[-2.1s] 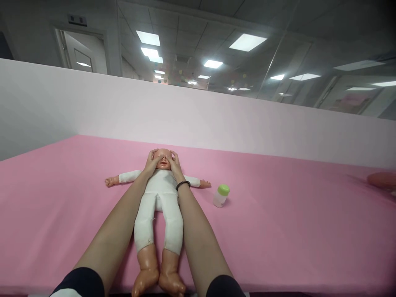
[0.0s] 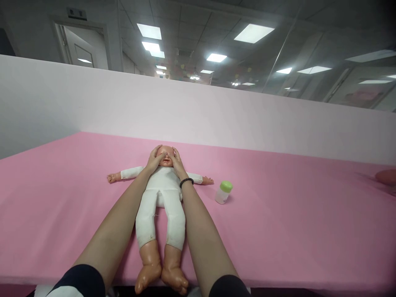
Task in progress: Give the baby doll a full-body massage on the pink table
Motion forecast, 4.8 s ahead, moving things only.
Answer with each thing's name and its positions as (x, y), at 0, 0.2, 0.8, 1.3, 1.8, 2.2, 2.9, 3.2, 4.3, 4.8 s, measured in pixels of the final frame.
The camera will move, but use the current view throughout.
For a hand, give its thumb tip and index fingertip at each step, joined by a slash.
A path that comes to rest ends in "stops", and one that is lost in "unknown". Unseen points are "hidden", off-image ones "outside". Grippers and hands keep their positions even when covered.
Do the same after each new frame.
left hand: (165, 153)/(163, 145) (164, 152)/(163, 145) (164, 152)/(163, 145) (164, 153)/(163, 145) (165, 152)/(163, 145) (163, 152)/(162, 145) (165, 162)/(160, 145) stops

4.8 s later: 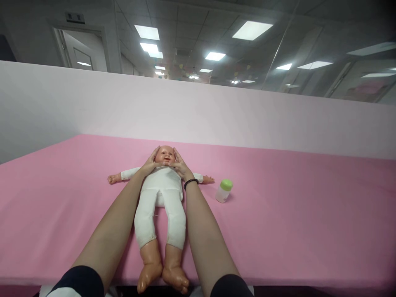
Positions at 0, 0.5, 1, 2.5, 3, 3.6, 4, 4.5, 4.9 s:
small clear bottle with green cap: (224, 191) (224, 191) (224, 191) (224, 191) (224, 191) (204, 194) (195, 198) stops
left hand: (165, 163)/(160, 146) (165, 164)/(160, 146) (164, 162)/(159, 146) (160, 153)/(158, 148) (159, 160)/(154, 152) (178, 165)/(189, 169) (180, 173)/(188, 179) (181, 174)/(191, 176) (178, 175)/(193, 176)

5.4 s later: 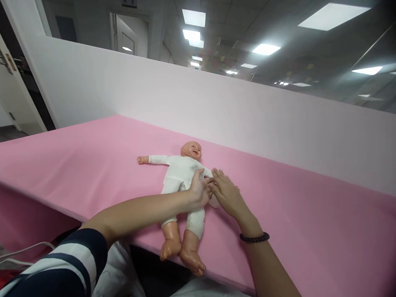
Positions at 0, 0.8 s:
left hand: (203, 170)/(220, 176) (201, 165)/(211, 164)
right hand: (214, 181)/(215, 165) (227, 178)/(227, 173)

